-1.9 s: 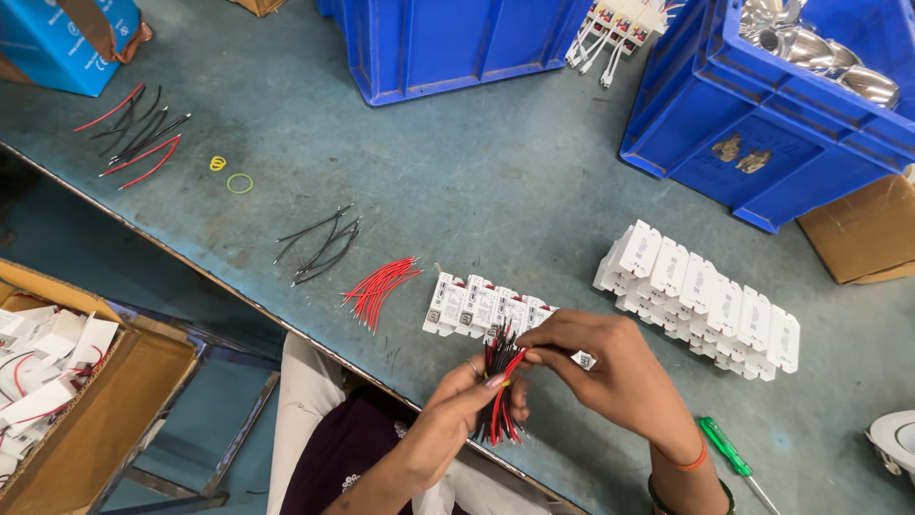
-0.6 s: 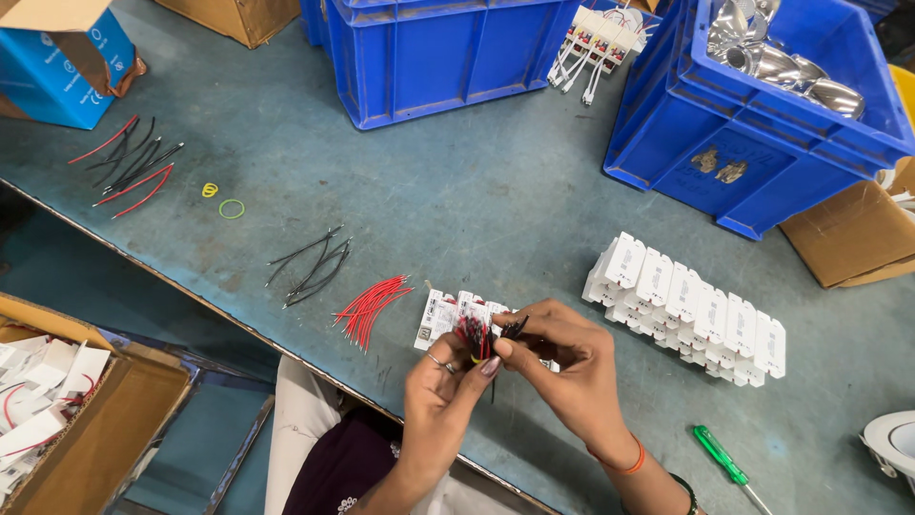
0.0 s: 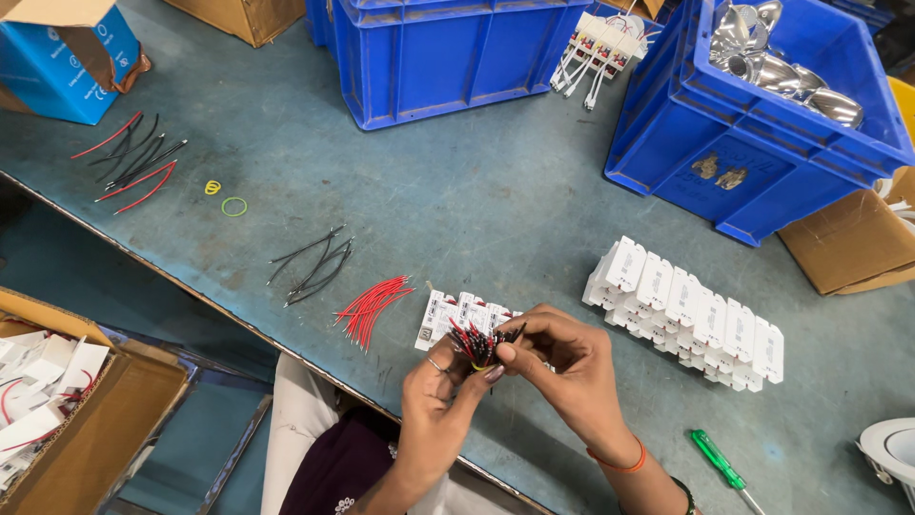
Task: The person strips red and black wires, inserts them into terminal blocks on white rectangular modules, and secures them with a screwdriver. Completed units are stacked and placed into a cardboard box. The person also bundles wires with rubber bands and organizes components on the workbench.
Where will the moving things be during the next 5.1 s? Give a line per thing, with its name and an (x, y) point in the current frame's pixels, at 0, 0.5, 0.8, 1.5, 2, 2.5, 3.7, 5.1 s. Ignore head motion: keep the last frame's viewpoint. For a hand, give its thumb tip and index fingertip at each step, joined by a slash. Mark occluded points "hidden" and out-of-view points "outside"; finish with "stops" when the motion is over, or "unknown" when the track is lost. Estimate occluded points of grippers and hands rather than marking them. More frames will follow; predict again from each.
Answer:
red and black wire bundle with yellow rubber band: (479, 358) (477, 358) (467, 358) (474, 368) (464, 366) (424, 420) (258, 364) (257, 311)
small bunch of black wires: (510, 338) (514, 340) (511, 341) (521, 350) (514, 353) (453, 400) (242, 295) (345, 260)
pair of short red wires: hidden hidden hidden hidden hidden hidden (238, 304) (256, 258)
left hand: (492, 370)/(490, 342) (490, 372)/(493, 351) (481, 368)/(482, 346) (480, 374)/(483, 355) (473, 373)/(481, 346) (439, 420)/(450, 432) (223, 351)/(240, 338) (248, 300)/(264, 294)
right hand: (505, 351)/(502, 332) (506, 350)/(498, 337) (507, 346)/(500, 333) (503, 359)/(501, 347) (487, 367)/(492, 362) (450, 414)/(446, 409) (232, 287)/(233, 285) (351, 230)/(357, 233)

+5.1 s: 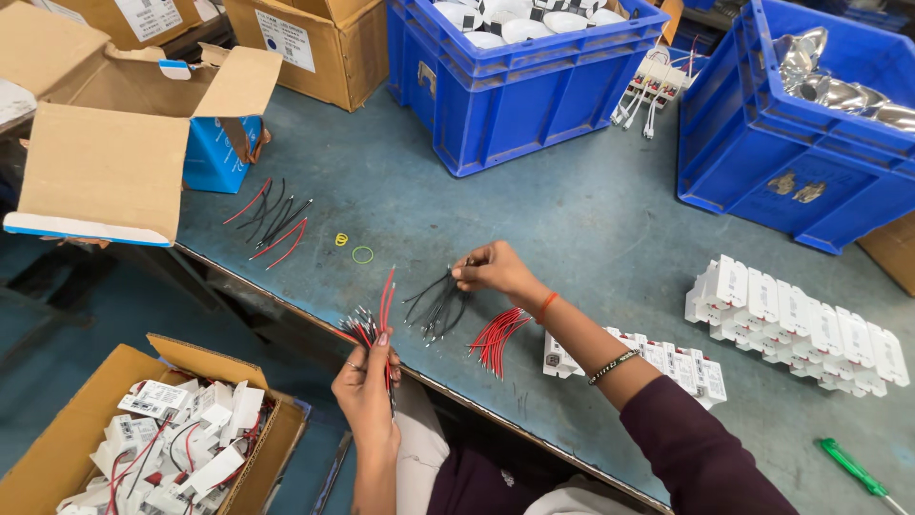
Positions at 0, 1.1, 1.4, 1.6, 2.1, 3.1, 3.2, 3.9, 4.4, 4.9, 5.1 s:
red and black wire bundle with yellow rubber band: (375, 351) (381, 289) (384, 253) (386, 246) (380, 268) stops
pair of short red wires: (386, 302) (568, 319) (584, 363) (600, 367) (620, 383) (621, 411) (621, 422) (590, 402) (601, 396) (594, 381) (492, 344)
green-handled screwdriver: (862, 476) (862, 476) (862, 476) (862, 476) (862, 476) (862, 476) (862, 476) (862, 476) (869, 472) (839, 443) (843, 455)
left hand: (384, 340)/(393, 334) (390, 298)/(384, 276) (392, 279)/(380, 249) (395, 278)/(385, 245) (615, 386)/(619, 377) (615, 426)/(622, 421) (613, 430)/(620, 426) (585, 412)/(591, 407) (603, 401)/(604, 395) (592, 379)/(599, 372) (497, 346)/(497, 339)
right hand: (455, 270)/(457, 271) (574, 305)/(564, 307) (607, 333)/(597, 335) (626, 344)/(615, 341) (630, 374)/(622, 370) (649, 374)/(640, 380) (642, 381)/(635, 389) (690, 376)/(687, 362) (839, 452)/(854, 441) (902, 439)/(844, 453) (899, 445)/(844, 459)

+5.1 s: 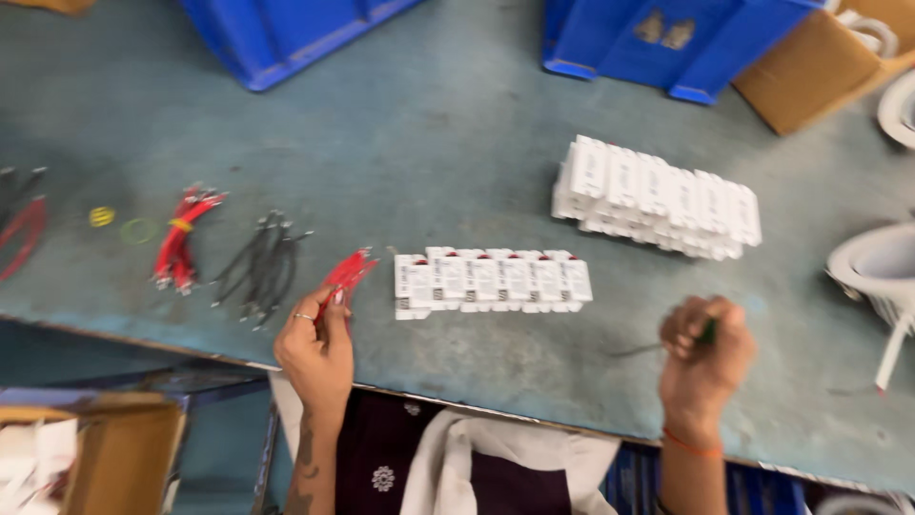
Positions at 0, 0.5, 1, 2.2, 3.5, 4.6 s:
pair of short red wires: (330, 298) (317, 267) (402, 285) (335, 275) (457, 335) (457, 337)
green-handled screwdriver: (691, 338) (653, 348) (614, 295) (683, 331) (576, 340) (521, 318)
row of white rectangular modules with terminal blocks: (492, 280) (492, 280) (503, 285) (560, 295) stops
left hand: (337, 298)/(336, 289) (315, 271)/(315, 268) (404, 299)/(402, 297) (330, 272)/(329, 269) (460, 336)/(467, 323) (461, 336)/(466, 324)
right hand: (742, 314)/(697, 334) (623, 316)/(637, 326) (593, 284)/(599, 277) (659, 305)/(667, 307) (624, 301)/(600, 355) (569, 279)/(548, 336)

